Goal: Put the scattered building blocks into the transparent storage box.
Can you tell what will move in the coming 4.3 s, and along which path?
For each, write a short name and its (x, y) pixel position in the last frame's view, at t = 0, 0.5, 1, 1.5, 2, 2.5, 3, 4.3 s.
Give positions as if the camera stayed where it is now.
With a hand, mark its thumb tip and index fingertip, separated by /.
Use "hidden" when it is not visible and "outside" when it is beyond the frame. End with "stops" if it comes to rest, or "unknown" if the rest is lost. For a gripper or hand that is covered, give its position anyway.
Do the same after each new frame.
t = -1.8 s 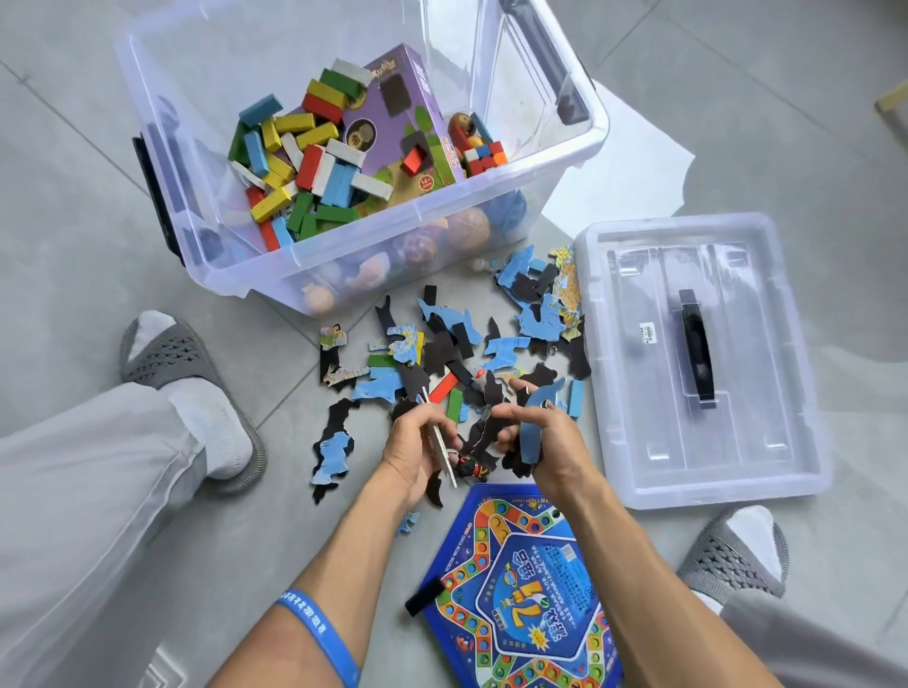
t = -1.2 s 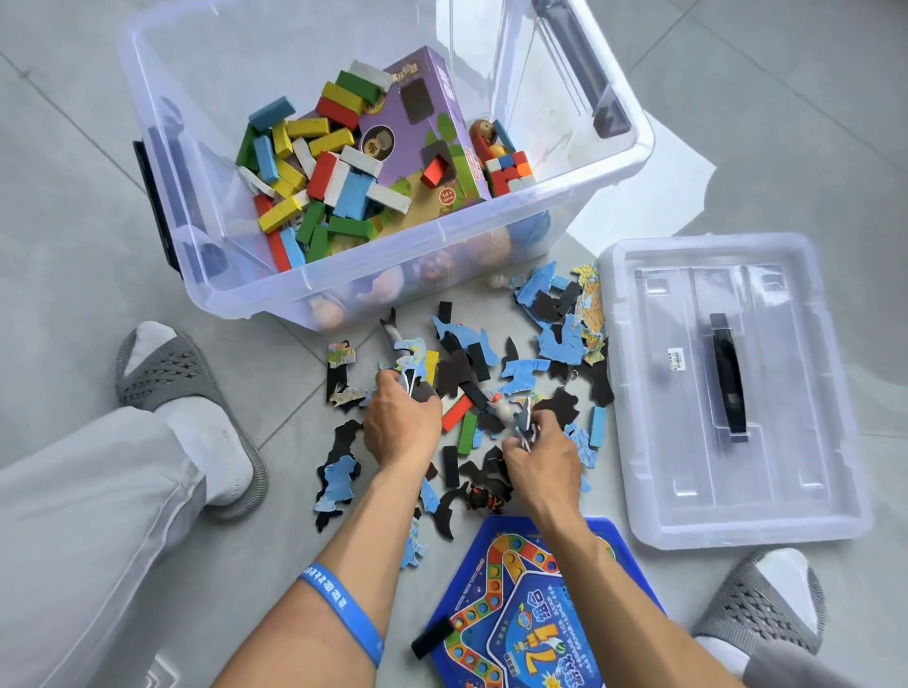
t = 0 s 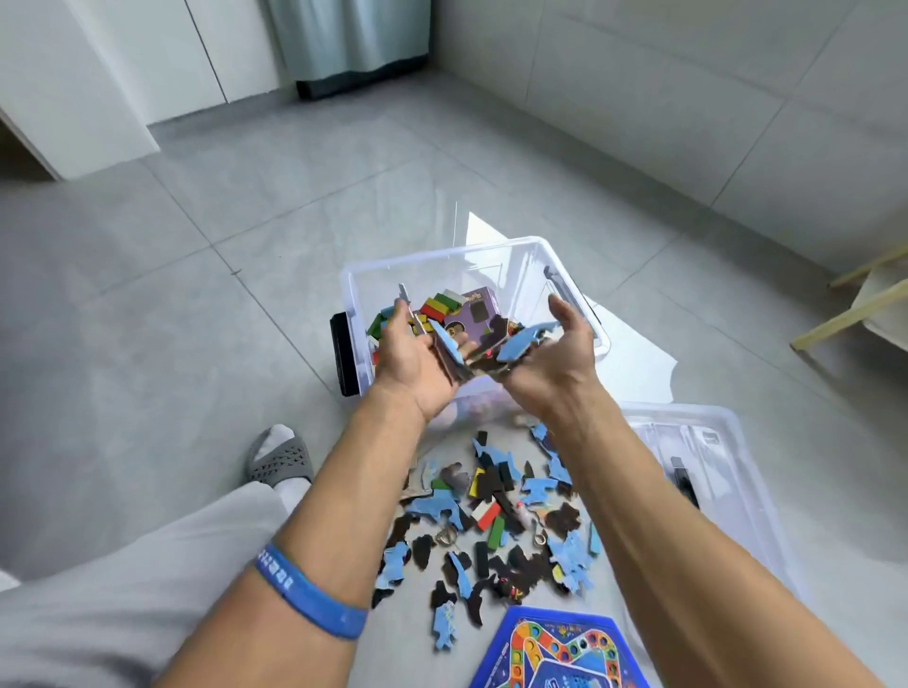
handful of long sea-animal puzzle pieces: (437, 340) (416, 311) stops
handful of blue and black puzzle pieces: (516, 343) (456, 337) stops
small stack of flat puzzle pieces: (392, 560) (394, 557) (395, 554) (380, 556) (371, 553) (419, 550) (409, 568) (430, 361)
bunch of small blue and black puzzle pieces: (444, 619) (444, 619) (444, 619) (443, 608) (439, 597) (462, 564) (452, 578) hidden
left hand: (410, 302)/(467, 328) (424, 560)/(427, 560) (410, 567)/(378, 542) (394, 586)/(388, 571) (381, 574)/(392, 562) (430, 562)/(410, 541) (418, 579)/(427, 564) (454, 504)/(452, 492)
right hand: (536, 298)/(498, 312) (526, 560)/(520, 570) (477, 613)/(471, 613) (433, 611)/(456, 613) (443, 614)/(446, 601) (463, 573)/(471, 573) (477, 587)/(467, 581) (536, 539)/(529, 528)

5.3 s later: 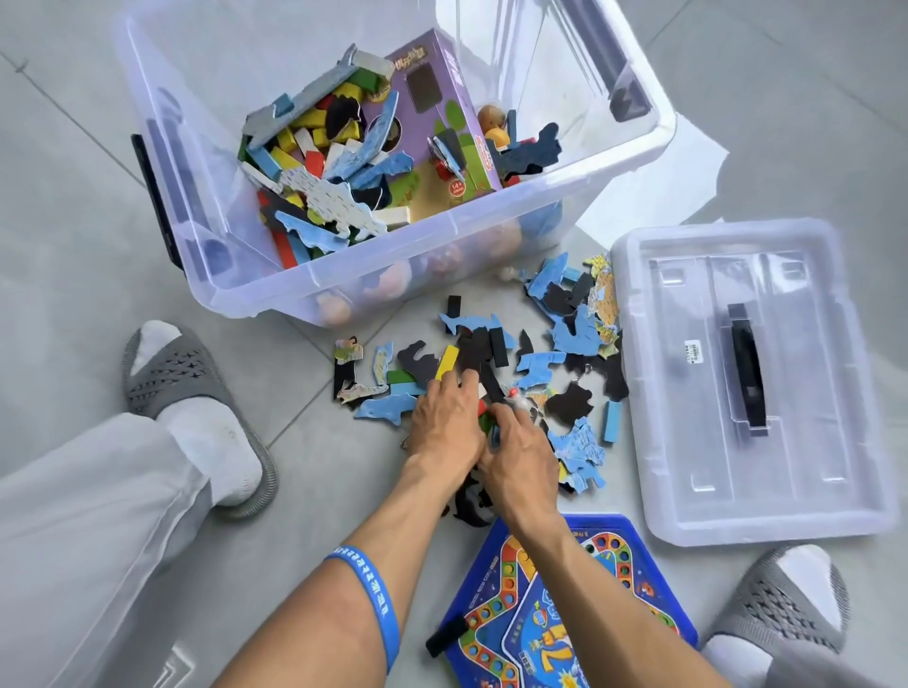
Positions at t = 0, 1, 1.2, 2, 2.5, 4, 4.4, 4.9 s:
red wooden block: (481, 407) (446, 405) (438, 406) (405, 410) (385, 412) (255, 150) stops
green wooden block: (485, 423) (429, 414) (417, 412) (376, 414) (394, 407) (296, 136) stops
yellow wooden block: (447, 362) (447, 362) (447, 362) (456, 373) (462, 380) (361, 132) stops
light blue wooden block: (611, 421) (605, 411) hidden hidden hidden (396, 206) stops
handful of black blocks: hidden hidden hidden hidden hidden (505, 394) (506, 392) (519, 373)
left hand: (471, 411)/(469, 376) (457, 425)/(467, 413) (423, 403)/(425, 382) (369, 366)/(376, 366) (374, 366)/(390, 364) (402, 397)/(407, 366) (431, 407)/(420, 398) (451, 414)/(447, 406)
right hand: (486, 428)/(490, 414) (599, 410)/(605, 401) (602, 409)/(590, 405) (448, 360)/(459, 357) (448, 369)/(461, 385) (469, 457)/(457, 447) (506, 412)/(501, 398) (509, 373)/(510, 365)

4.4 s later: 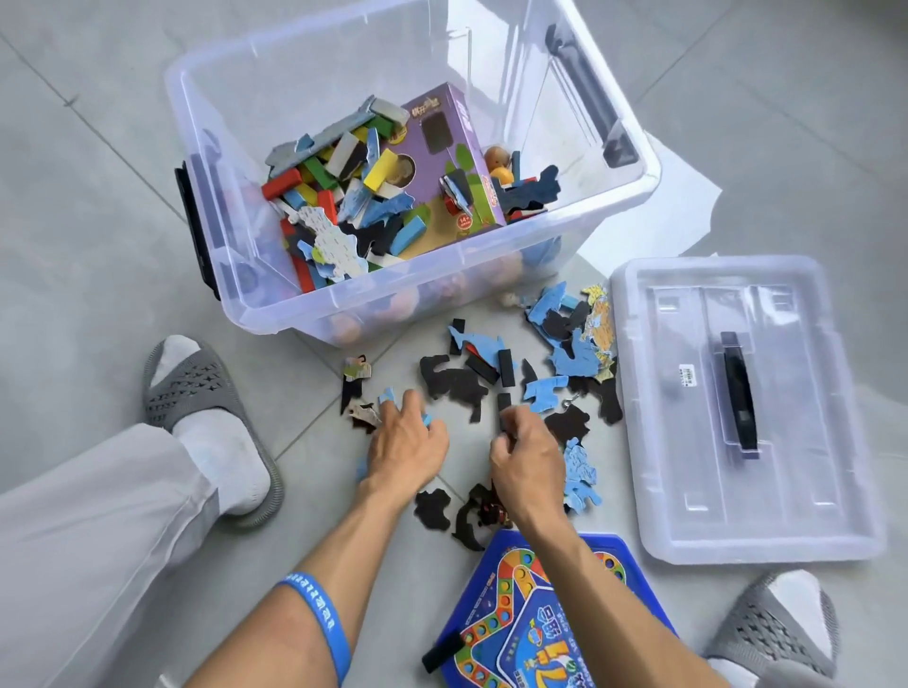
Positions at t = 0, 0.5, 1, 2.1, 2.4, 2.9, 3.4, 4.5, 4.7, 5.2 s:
handful of blue, green and black blocks: (423, 417) (421, 412) (419, 406) (422, 406) (422, 398) (353, 266) hidden hidden hidden hidden
handful of black blocks: (505, 411) (518, 393) (515, 353) (483, 368) (505, 375) (541, 262) hidden hidden hidden hidden
bunch of red, blue and black blocks: hidden hidden hidden hidden hidden hidden (462, 347) (489, 319) (485, 329) (484, 330)
left hand: (434, 424)/(424, 415) (452, 431)/(449, 424) (429, 387)/(429, 372) (424, 382)/(432, 371) (421, 374)/(434, 362) (260, 249)/(375, 263) (442, 398)/(447, 393) (494, 325)/(480, 312) (479, 338)/(471, 329) (490, 330)/(479, 320)
right hand: (505, 430)/(500, 417) (509, 393)/(510, 386) (516, 355)/(524, 360) (479, 366)/(495, 373) (510, 356)/(486, 359) (638, 223)/(507, 248) (552, 430)/(537, 437) (560, 318)/(554, 283) (564, 338)/(545, 314) (554, 327)/(562, 326)

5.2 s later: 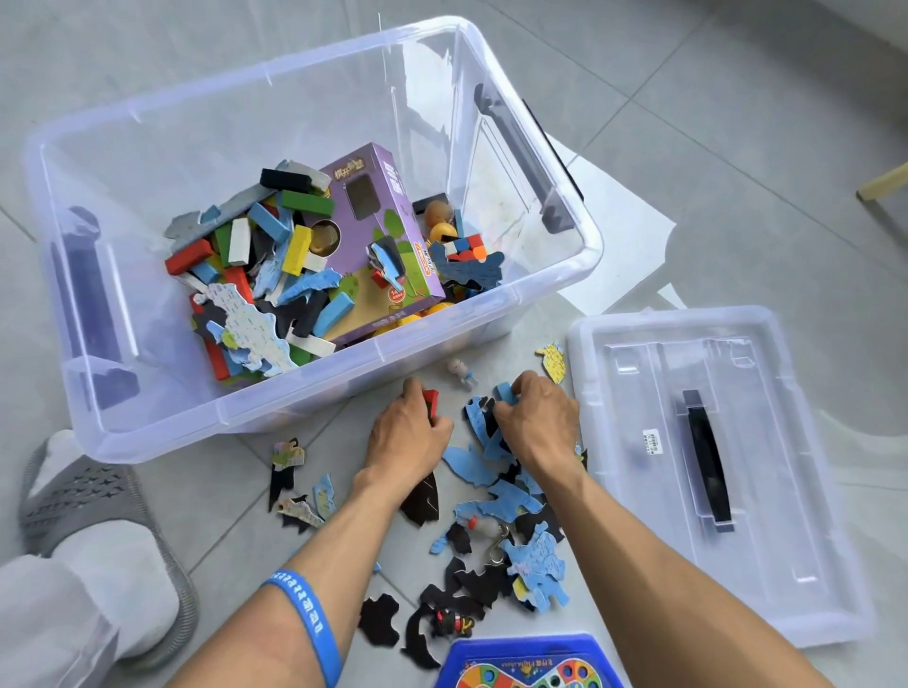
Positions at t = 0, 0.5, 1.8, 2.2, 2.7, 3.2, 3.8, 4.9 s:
bunch of red, blue and black blocks: (430, 404) (430, 441) (382, 522) (374, 548) (362, 583) (351, 617) hidden (217, 243)
large blue jagged puzzle piece: (536, 566) (536, 566) (536, 566) (536, 566) (518, 547) (495, 549) (245, 210) (245, 210)
left hand: (437, 404)/(425, 392) (442, 410)/(458, 412) (395, 491)/(400, 504) outside (380, 632)/(386, 633) (334, 634)/(345, 632) (280, 555)/(303, 534) outside
right hand: (507, 396)/(516, 395) (488, 404)/(477, 416) (541, 547)/(544, 503) (545, 621)/(573, 582) (497, 561)/(511, 555) (484, 609)/(468, 588) (476, 506)/(465, 509) (547, 603)/(543, 602)

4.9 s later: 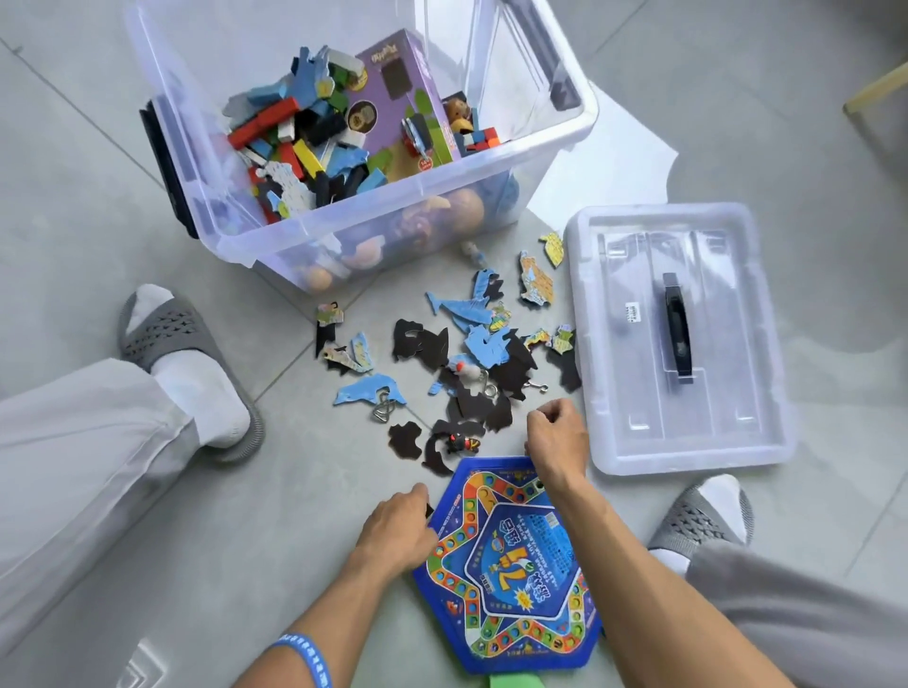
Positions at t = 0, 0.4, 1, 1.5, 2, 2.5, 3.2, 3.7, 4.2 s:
black wooden block: (427, 509) (459, 401) (414, 436) (412, 433) (406, 407) (400, 434) hidden hidden (404, 382)
bunch of black puzzle pieces: hidden hidden (497, 387) (487, 400) (459, 411) (464, 411) (477, 343) (477, 351) (514, 348)
left hand: (431, 521)/(421, 512) (462, 367)/(488, 389) (422, 400)/(427, 400) (411, 398)/(422, 408) (417, 389)/(414, 376) (407, 407)/(407, 407) (418, 384)/(419, 374) (414, 383)/(425, 373) (413, 368)/(418, 352)
right hand: (538, 420)/(534, 421) (484, 380)/(475, 377) (514, 386)/(511, 385) (497, 388)/(504, 377) (464, 407)/(465, 391) (453, 415)/(465, 392) (475, 344)/(470, 329) (482, 346)/(481, 336) (511, 335)/(505, 328)

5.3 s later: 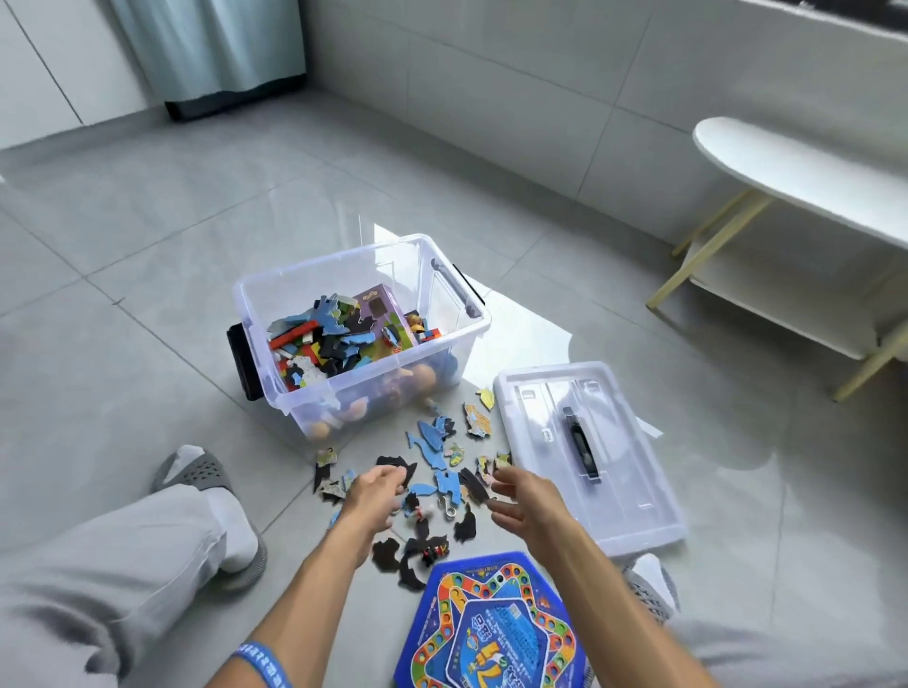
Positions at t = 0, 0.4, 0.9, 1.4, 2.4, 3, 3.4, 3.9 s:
bunch of black puzzle pieces: (389, 361) (358, 319) stops
small black-backed puzzle pieces: (387, 555) (387, 555) hidden hidden (395, 507) (406, 524) (383, 515) (377, 519)
black and blue puzzle pieces: (474, 485) (474, 485) (474, 485) (462, 490) (490, 489) (482, 511) (483, 514) (441, 533)
left hand: (401, 471)/(407, 477) (396, 506)/(391, 500) (421, 565)/(397, 506) (417, 534)/(400, 493) (389, 525)/(400, 505) (414, 546)/(413, 531) (406, 537)/(408, 532) (380, 485)/(393, 506)
right hand: (498, 473)/(488, 480) (490, 493)/(486, 496) (478, 487)/(491, 477) (460, 487)/(493, 456) (482, 498)/(484, 487) (468, 513)/(469, 508) (468, 523)/(461, 516) (440, 537)/(447, 529)

